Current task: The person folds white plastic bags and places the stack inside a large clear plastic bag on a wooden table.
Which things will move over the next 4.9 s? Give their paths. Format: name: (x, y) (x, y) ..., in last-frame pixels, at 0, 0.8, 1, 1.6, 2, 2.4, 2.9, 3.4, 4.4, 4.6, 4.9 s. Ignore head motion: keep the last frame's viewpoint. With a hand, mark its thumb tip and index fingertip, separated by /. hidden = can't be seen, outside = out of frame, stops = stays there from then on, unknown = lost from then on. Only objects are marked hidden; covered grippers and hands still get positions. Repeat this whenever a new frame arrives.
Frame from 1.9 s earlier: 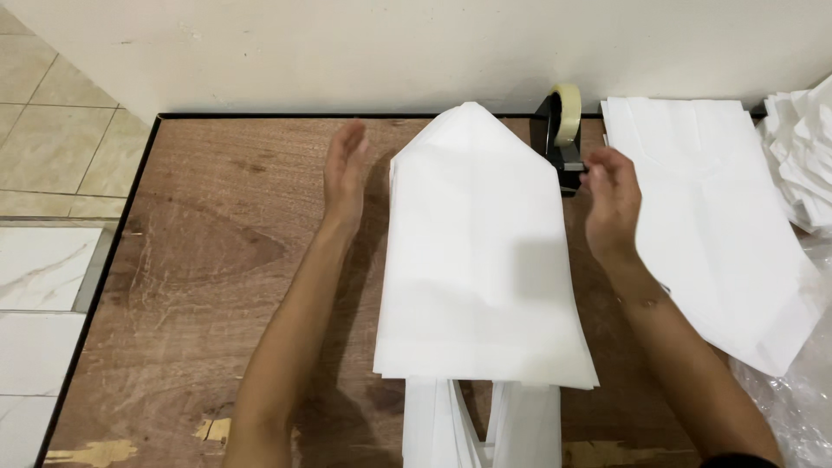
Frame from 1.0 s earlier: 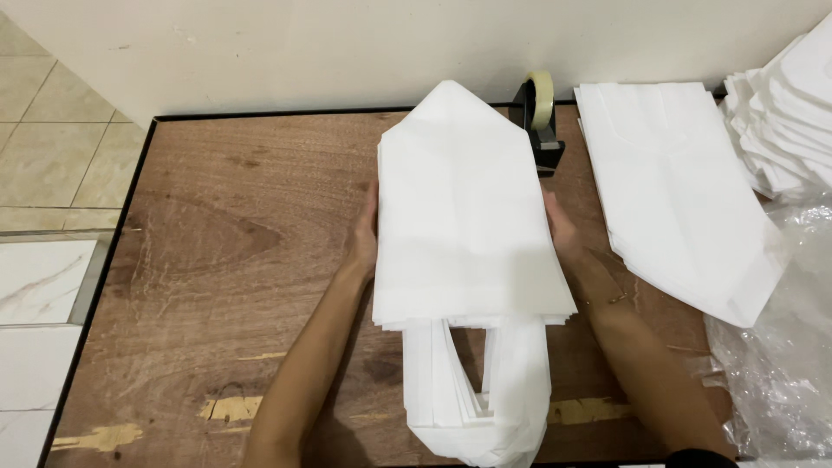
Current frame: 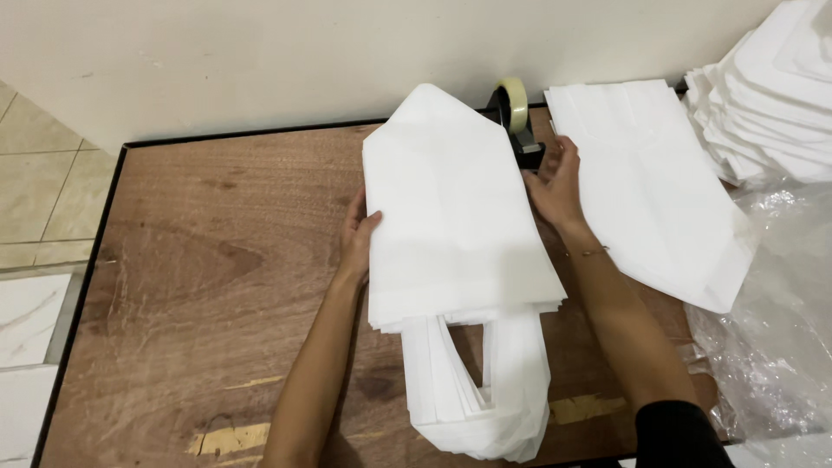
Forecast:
black tape dispenser: (517, 127) (540, 124) stops
left hand: (381, 217)/(363, 187) (380, 220)/(364, 189) (381, 218)/(364, 188) (378, 218)/(360, 181) (376, 226)/(358, 185) (384, 234)/(368, 193) (392, 237)/(375, 193) (382, 228)/(363, 190) (404, 200)/(370, 154) (462, 190)/(449, 148) (460, 197)/(445, 164)
right hand: (522, 175)/(558, 135) (531, 159)/(556, 134) (532, 157)/(555, 131) (506, 192)/(515, 167) (526, 198)/(530, 172) (524, 210)/(525, 176) (535, 214)/(534, 182) (546, 204)/(542, 178) (535, 191)/(551, 148) (470, 239)/(469, 195) (470, 253)/(464, 215)

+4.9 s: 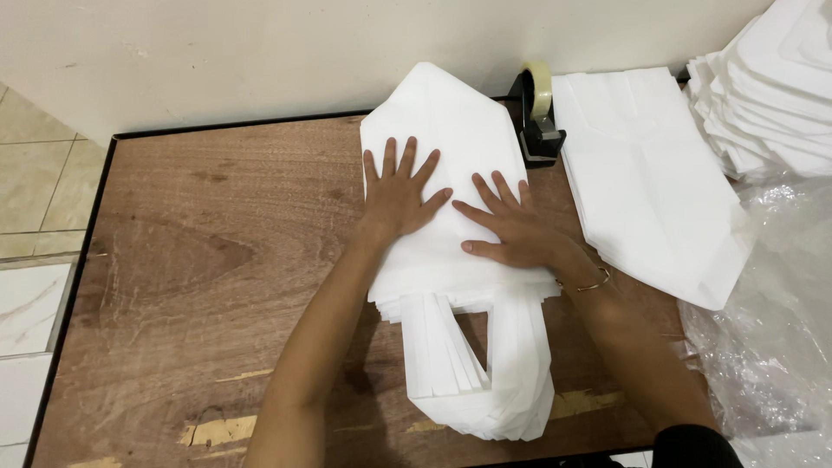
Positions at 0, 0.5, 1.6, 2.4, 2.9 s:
stack of white handled bags: (452, 224) (454, 224) (455, 223) (436, 226) (462, 243)
left hand: (451, 189)/(436, 155) (457, 191)/(445, 157) (358, 183)/(357, 170) (368, 204)/(352, 170) (405, 171)/(382, 135)
right hand: (460, 246)/(455, 207) (465, 296)/(459, 252) (548, 190)/(537, 169) (507, 194)/(493, 173) (588, 198)/(584, 177)

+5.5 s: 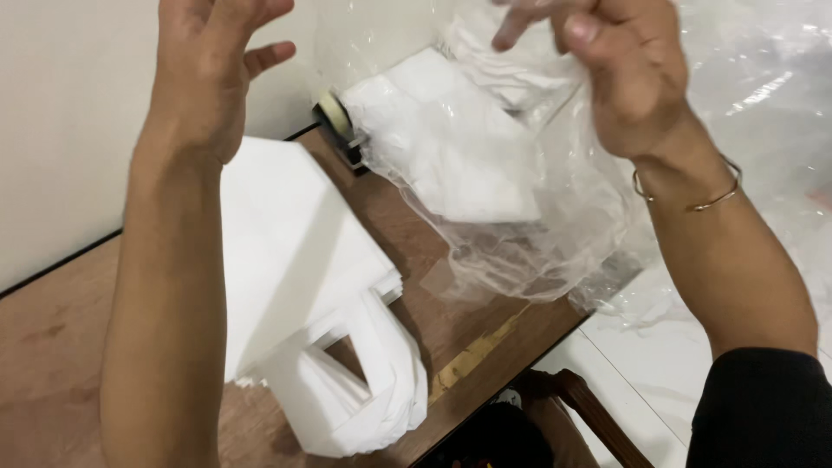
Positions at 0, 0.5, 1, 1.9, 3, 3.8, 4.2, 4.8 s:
large clear plastic bag: (487, 149) (334, 215) (157, 289) (310, 262) (297, 259) (292, 262) (300, 258) (314, 258)
left hand: outside (209, 110)/(202, 123) outside (238, 336)/(238, 308) (257, 395)/(268, 387) (272, 392)/(280, 394) (292, 387)/(298, 388) (318, 396)/(272, 389)
right hand: (526, 42)/(532, 77) (349, 107)/(349, 119) (239, 73)/(236, 103) (359, 436)/(337, 387) (316, 394)/(302, 367) (303, 397)/(294, 390) (346, 367)/(331, 369) (472, 348)/(432, 359)

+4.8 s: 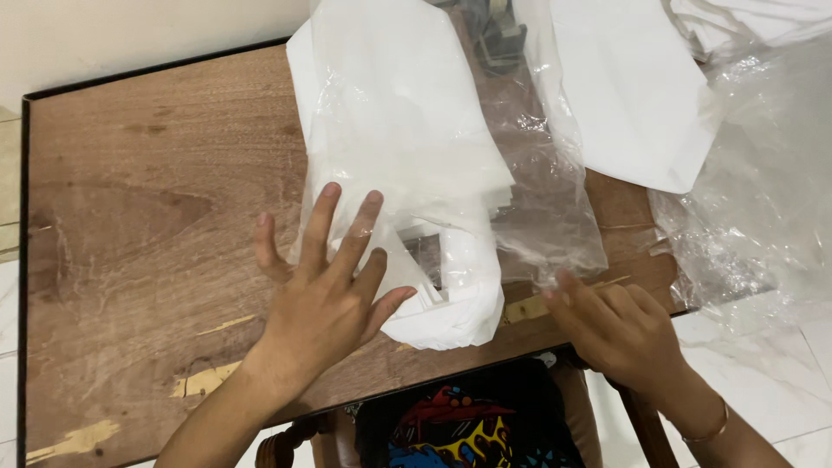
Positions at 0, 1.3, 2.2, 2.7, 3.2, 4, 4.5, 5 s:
large clear plastic bag: (455, 140) (459, 142) (461, 142) (459, 139) (467, 133) (519, 132) (566, 155) (720, 135)
left hand: (415, 283)/(373, 259) (519, 280)/(532, 268) (548, 274)/(543, 279) (541, 275)/(537, 278) (526, 277)/(527, 265) (498, 270)/(506, 287) (525, 355)/(600, 340) (619, 265)/(683, 272)
right hand: (583, 295)/(543, 290) (538, 279)/(552, 260) (562, 275)/(557, 269) (565, 281)/(554, 274) (570, 269)/(570, 264) (412, 112)/(418, 61) unknown

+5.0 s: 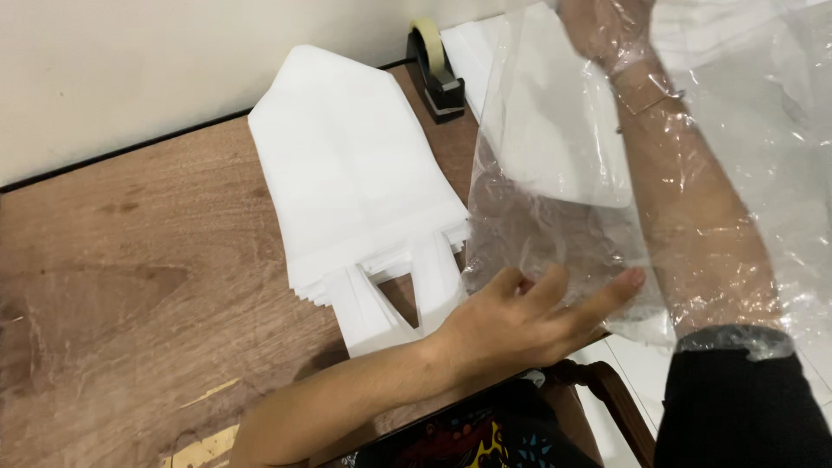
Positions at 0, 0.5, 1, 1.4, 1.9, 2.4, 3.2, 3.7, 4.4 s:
large clear plastic bag: (624, 169) (572, 163) (548, 148) (537, 143) (535, 141) (578, 165) (576, 164) (573, 165) (589, 142)
left hand: (565, 288)/(620, 287) (554, 277)/(593, 274) (548, 270)/(574, 265) (540, 265)/(592, 255) (545, 265)/(564, 251) (577, 287)/(582, 288) (558, 319)/(600, 309) (555, 324)/(602, 311) (563, 355)/(612, 332)

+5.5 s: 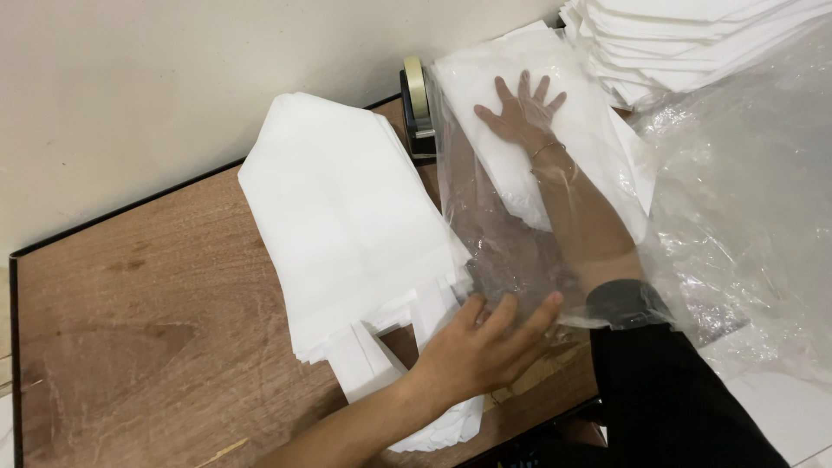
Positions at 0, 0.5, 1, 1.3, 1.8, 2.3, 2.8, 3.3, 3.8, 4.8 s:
stack of white handled bags: (361, 250) (361, 250) (361, 250) (361, 250) (361, 250) (361, 250) (361, 250) (348, 244) (319, 261) (327, 276)
large clear plastic bag: (546, 182) (546, 186) (576, 242) (575, 262) (551, 207) (542, 207) stops
left hand: (537, 337)/(549, 319) (525, 278)/(556, 275) (433, 357)/(437, 303) (507, 466)/(510, 378) (600, 354)/(615, 345) (562, 330)/(597, 327) (444, 331)/(438, 267) (253, 258)/(254, 246) (241, 276)/(227, 247) (258, 318)/(209, 278)
right hand: (477, 107)/(499, 82) (477, 127)/(489, 101) (507, 245)/(517, 232) (517, 275)/(530, 244) (493, 160)/(506, 131) (498, 217)/(505, 207) (551, 448)/(507, 405) (379, 179)/(405, 185) (349, 214)/(372, 210) (403, 246)/(401, 212)

